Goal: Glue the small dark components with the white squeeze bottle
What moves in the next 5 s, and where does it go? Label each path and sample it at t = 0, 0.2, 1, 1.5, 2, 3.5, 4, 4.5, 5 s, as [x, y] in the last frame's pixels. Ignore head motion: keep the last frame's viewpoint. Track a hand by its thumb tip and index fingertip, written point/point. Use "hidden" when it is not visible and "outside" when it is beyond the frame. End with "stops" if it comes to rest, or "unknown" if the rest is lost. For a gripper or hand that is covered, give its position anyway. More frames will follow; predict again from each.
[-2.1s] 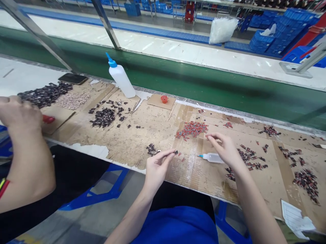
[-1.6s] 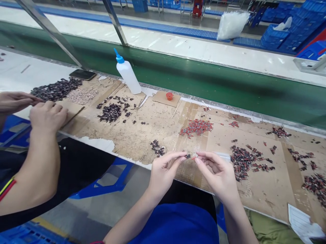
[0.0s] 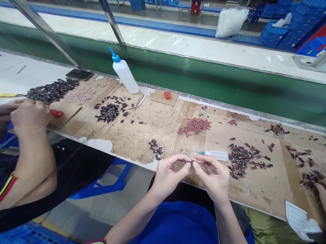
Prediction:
small white squeeze bottle with blue tip: [216, 156] [216, 156] [218, 154] [224, 158] [202, 157] [215, 154] stops
left hand: [189, 164]/[191, 162] [193, 163]/[194, 162] [158, 145]/[161, 149] [175, 153]/[178, 155] [180, 157]/[181, 155] [179, 157]/[183, 155] [174, 154]/[181, 152] [177, 154]/[180, 153] [179, 156]/[184, 155]
right hand: [193, 163]/[194, 158] [194, 162]/[194, 159] [214, 157]/[216, 150] [223, 157]/[223, 156] [200, 154]/[200, 158] [213, 150]/[213, 150] [191, 152]/[191, 151] [185, 151]/[184, 153] [184, 153]/[183, 155]

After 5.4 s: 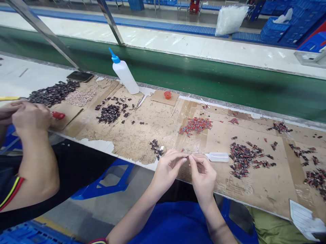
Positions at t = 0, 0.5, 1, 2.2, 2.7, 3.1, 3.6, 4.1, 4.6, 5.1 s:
small white squeeze bottle with blue tip: [217, 157] [217, 157] [217, 157] [221, 164] [209, 164] [207, 164] [208, 165] [216, 163] [217, 155] [217, 155]
small dark component: hidden hidden hidden [188, 164] [189, 163] [188, 163] [189, 163] [188, 163] [177, 157] [176, 153]
left hand: [186, 158]/[190, 158] [188, 160]/[192, 161] [172, 148]/[175, 144] [186, 163]/[189, 163] [184, 163]/[187, 161] [185, 163]/[187, 162] [184, 162]/[187, 162] [184, 162]/[189, 162] [173, 157]/[178, 157] [173, 154]/[177, 152]
right hand: [191, 157]/[189, 158] [194, 161]/[190, 159] [248, 162]/[249, 160] [219, 161]/[217, 162] [207, 160]/[207, 167] [204, 160]/[203, 165] [205, 160]/[203, 165] [213, 158]/[213, 158] [186, 149]/[183, 149] [183, 150]/[177, 150]

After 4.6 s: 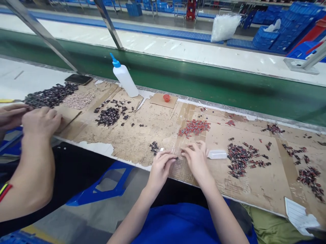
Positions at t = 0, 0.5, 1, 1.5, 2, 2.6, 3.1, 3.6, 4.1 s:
small white squeeze bottle with blue tip: [216, 155] [216, 155] [216, 155] [216, 155] [216, 155] [218, 152] [211, 158] [202, 157] [204, 156]
small dark component: [177, 158] [176, 154] [181, 155] [185, 156] [226, 157] hidden hidden hidden hidden
tiny red component: [182, 152] [179, 151] [182, 154] [186, 156] [226, 157] hidden hidden hidden hidden
left hand: [173, 158]/[178, 158] [173, 155]/[177, 154] [178, 156]/[183, 155] [183, 158]/[186, 156] [183, 156]/[185, 147] [163, 151]/[167, 153] [183, 160]/[188, 155] [182, 159]/[185, 157] [182, 159]/[185, 158]
right hand: [185, 150]/[183, 150] [182, 151]/[176, 152] [183, 155]/[180, 156] [188, 158]/[184, 157] [228, 162]/[226, 158] [216, 158]/[217, 152] [210, 156]/[206, 154] [199, 155]/[197, 157] [200, 154]/[198, 156]

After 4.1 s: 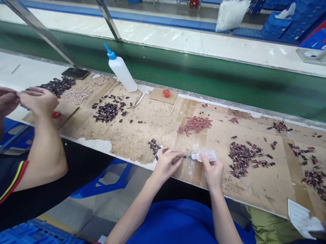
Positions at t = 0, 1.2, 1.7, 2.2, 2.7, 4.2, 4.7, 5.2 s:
small white squeeze bottle with blue tip: [204, 156] [217, 145] [217, 145] [217, 145] [217, 145] [215, 144] [218, 148] [206, 158]
small dark component: [185, 157] [185, 158] [180, 151] [185, 153] [187, 157] hidden hidden hidden
small dark component: hidden hidden hidden hidden hidden hidden [175, 147] [186, 156]
tiny red component: hidden [189, 130] [188, 139] [187, 152] [188, 156] hidden hidden hidden
left hand: [181, 157]/[184, 156] [181, 157]/[185, 159] [177, 151]/[183, 152] [183, 154]/[186, 153] [187, 158]/[190, 156] [151, 139]/[154, 138] [172, 149]/[176, 149] [182, 158]/[185, 155]
right hand: [200, 153]/[198, 154] [191, 132]/[188, 131] [190, 141]/[187, 140] [188, 155]/[187, 154] [189, 157]/[189, 156] [217, 141]/[229, 138] [215, 143]/[213, 146] [204, 153]/[206, 163]

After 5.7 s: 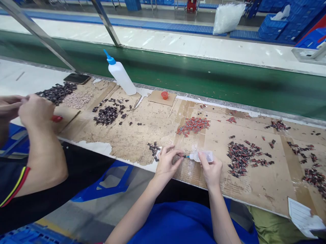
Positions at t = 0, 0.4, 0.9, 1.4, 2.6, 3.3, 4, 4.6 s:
small white squeeze bottle with blue tip: [201, 157] [202, 156] [205, 156] [212, 149] [214, 145] [214, 145] [214, 145] [221, 143]
small dark component: [184, 157] [184, 157] [184, 156] [185, 156] [181, 149] [185, 154] hidden hidden
left hand: [180, 158]/[184, 154] [181, 158]/[183, 152] [181, 158]/[183, 153] [181, 157]/[185, 156] [178, 150]/[182, 150] [182, 155]/[186, 154] [166, 144]/[167, 137] [155, 141]/[158, 143]
right hand: [199, 152]/[199, 159] [201, 152]/[201, 159] [205, 151]/[203, 159] [206, 139]/[210, 136] [183, 149]/[181, 150] [187, 155]/[184, 154] [231, 151]/[233, 146] [216, 145]/[219, 138]

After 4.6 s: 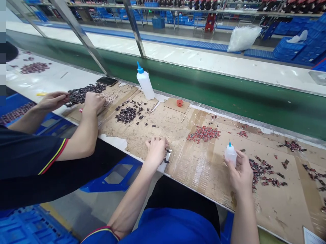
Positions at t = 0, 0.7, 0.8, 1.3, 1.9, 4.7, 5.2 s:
small white squeeze bottle with blue tip: [231, 155] [231, 163] [224, 165] [214, 164] [211, 163] hidden [231, 173]
small dark component: hidden [193, 161] [191, 161] [192, 161] [193, 161] [177, 147] [188, 152]
left hand: [165, 144]/[168, 147] [191, 161]/[193, 162] [189, 162]/[191, 161] [189, 163]/[192, 158] [190, 162]/[192, 158] [173, 146]/[181, 145] [185, 151]/[190, 151]
right hand: [226, 157]/[228, 151] [230, 160]/[229, 164] [227, 160]/[223, 164] [212, 157]/[212, 164] [207, 158]/[209, 164] unknown

